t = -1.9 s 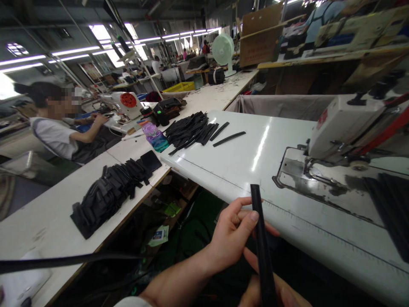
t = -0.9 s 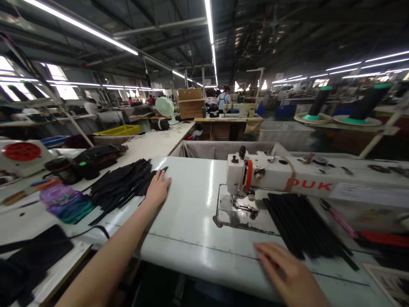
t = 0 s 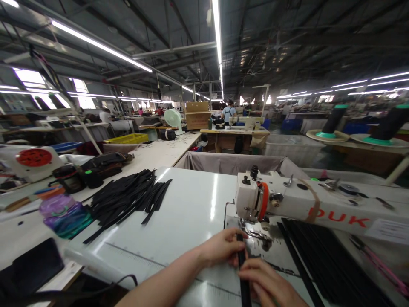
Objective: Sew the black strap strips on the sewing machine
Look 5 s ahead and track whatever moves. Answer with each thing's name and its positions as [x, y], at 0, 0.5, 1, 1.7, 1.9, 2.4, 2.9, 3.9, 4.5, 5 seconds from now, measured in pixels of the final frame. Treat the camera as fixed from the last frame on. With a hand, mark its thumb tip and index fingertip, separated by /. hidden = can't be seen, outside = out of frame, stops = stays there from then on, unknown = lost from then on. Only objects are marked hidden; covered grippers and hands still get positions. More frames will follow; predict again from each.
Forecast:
black strap strip: [243, 271] [243, 270] [245, 265] [246, 262] [246, 261] [247, 261] [248, 262] [243, 237] [242, 226] [243, 226]
left hand: [251, 243]/[250, 239] [242, 240]/[241, 240] [242, 237]/[242, 243] [241, 236]/[243, 242] [242, 237]/[242, 244] [246, 242]/[245, 234] [246, 236]/[245, 238] [241, 233]/[244, 242] [242, 231]/[245, 238] [244, 232]/[246, 243]
right hand: [256, 276]/[235, 264] [257, 265]/[239, 255] [256, 261]/[241, 249] [253, 258]/[241, 248] [253, 257]/[241, 248] [254, 258]/[241, 248] [256, 255]/[241, 247] [257, 251]/[245, 249] [258, 246]/[244, 237] [259, 247]/[244, 237]

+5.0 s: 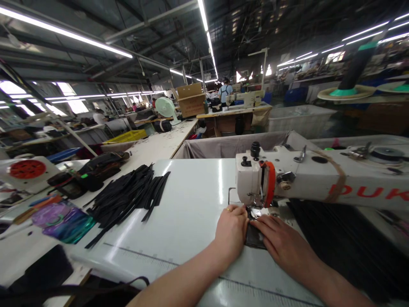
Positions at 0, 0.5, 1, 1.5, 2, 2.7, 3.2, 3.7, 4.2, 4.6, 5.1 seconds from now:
black strap strip: [249, 212] [238, 201] [252, 239] [253, 241] [252, 233] [250, 219] [250, 212] stops
left hand: [251, 218]/[254, 230] [237, 199]/[239, 200] [249, 231]/[250, 229] [251, 231]/[252, 231] [249, 223]/[252, 223] [249, 222]/[253, 226] [249, 223]/[253, 220] stops
right hand: [269, 233]/[251, 224] [268, 233]/[251, 223] [259, 235]/[249, 227] [259, 236]/[250, 228] [260, 239]/[251, 236] [260, 233]/[252, 230] [260, 230]/[250, 220] stops

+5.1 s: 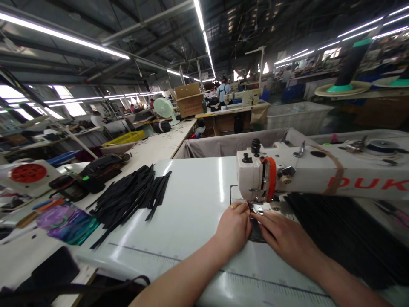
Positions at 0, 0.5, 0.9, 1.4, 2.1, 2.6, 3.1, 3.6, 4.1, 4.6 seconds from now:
black strap strip: [250, 207] [248, 205] [247, 204] [236, 186] [241, 210] [218, 189] [171, 187] stops
black strap strip: hidden hidden hidden hidden hidden hidden hidden [268, 231] [256, 238] [254, 231]
left hand: [250, 218]/[254, 216] [246, 211]/[251, 211] [246, 214]/[252, 215] [237, 196]/[234, 190] [258, 216]/[248, 217] [226, 198]/[224, 196] [199, 187]/[200, 184] [262, 219]/[263, 214] [237, 210]/[240, 201] [253, 219]/[250, 226]
right hand: [263, 224]/[252, 216] [262, 224]/[251, 215] [263, 225]/[252, 218] [267, 228]/[256, 224] [257, 241]/[251, 243] [263, 229]/[258, 228] [300, 215]/[302, 217] [268, 231]/[258, 223] [269, 239]/[252, 236] [265, 235]/[251, 227]

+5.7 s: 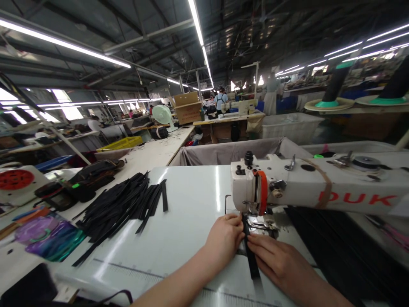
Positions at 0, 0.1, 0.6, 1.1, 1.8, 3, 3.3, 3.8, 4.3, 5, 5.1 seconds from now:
black strap strip: [252, 256] [252, 254] [249, 235] [247, 223] [246, 220] [216, 222] [252, 266] [252, 261] [252, 261] [252, 257] [252, 252]
left hand: [246, 232]/[248, 235] [246, 232]/[248, 236] [246, 231]/[251, 234] [248, 232]/[250, 236] [246, 230]/[251, 228] [236, 215]/[235, 220] [243, 239]/[244, 237] [247, 242]/[252, 244] [248, 242]/[252, 247] [246, 233]/[250, 237] [245, 230]/[249, 234]
right hand: [260, 249]/[246, 244] [259, 249]/[246, 245] [265, 254]/[252, 257] [260, 241]/[247, 234] [259, 239]/[247, 231] [261, 240]/[247, 230] [259, 242]/[246, 233] [260, 248]/[246, 240] [260, 247]/[246, 238] [259, 242]/[247, 235] [259, 247]/[248, 245]

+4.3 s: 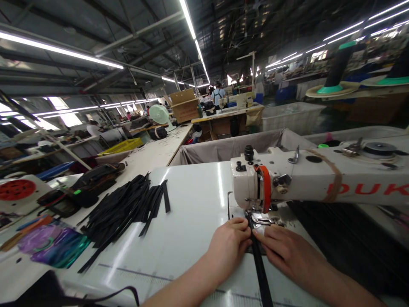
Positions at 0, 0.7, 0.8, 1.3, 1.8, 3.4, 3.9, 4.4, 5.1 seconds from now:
black strap strip: [258, 260] [259, 256] [258, 250] [252, 232] [251, 222] [238, 210] [195, 200] [189, 202] [189, 202]
black strap strip: hidden hidden hidden hidden hidden hidden hidden [250, 266] [259, 263]
left hand: [253, 239]/[257, 245] [251, 230]/[255, 235] [250, 227]/[254, 231] [249, 228]/[253, 233] [252, 230]/[253, 234] [254, 222]/[247, 209] [214, 200]/[214, 208] [247, 225]/[246, 220] [249, 226]/[251, 233]
right hand: [266, 244]/[251, 236] [265, 240]/[251, 233] [264, 245]/[253, 243] [262, 249]/[256, 251] [262, 239]/[253, 236] [298, 226]/[293, 225] [300, 229]/[298, 225] [263, 250]/[247, 248] [270, 248]/[248, 235]

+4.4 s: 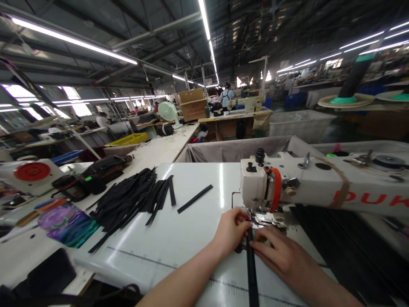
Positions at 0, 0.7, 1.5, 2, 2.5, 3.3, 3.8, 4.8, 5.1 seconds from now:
black strap strip: [251, 263] [259, 261] [261, 259] [256, 237] [253, 222] [252, 217] [252, 217] [249, 215] [221, 207]
left hand: [250, 224]/[249, 220] [252, 226]/[253, 232] [251, 222]/[253, 231] [250, 222]/[254, 229] [251, 223]/[254, 230] [252, 220]/[254, 228] [252, 221]/[254, 228] [250, 217]/[250, 215] [235, 207]/[233, 209]
right hand: [265, 248]/[250, 245] [272, 248]/[250, 234] [270, 242]/[249, 229] [269, 244]/[260, 251] [269, 236]/[254, 231] [270, 235]/[254, 226] [269, 235]/[254, 227] [271, 237]/[256, 230] [268, 236]/[254, 228]

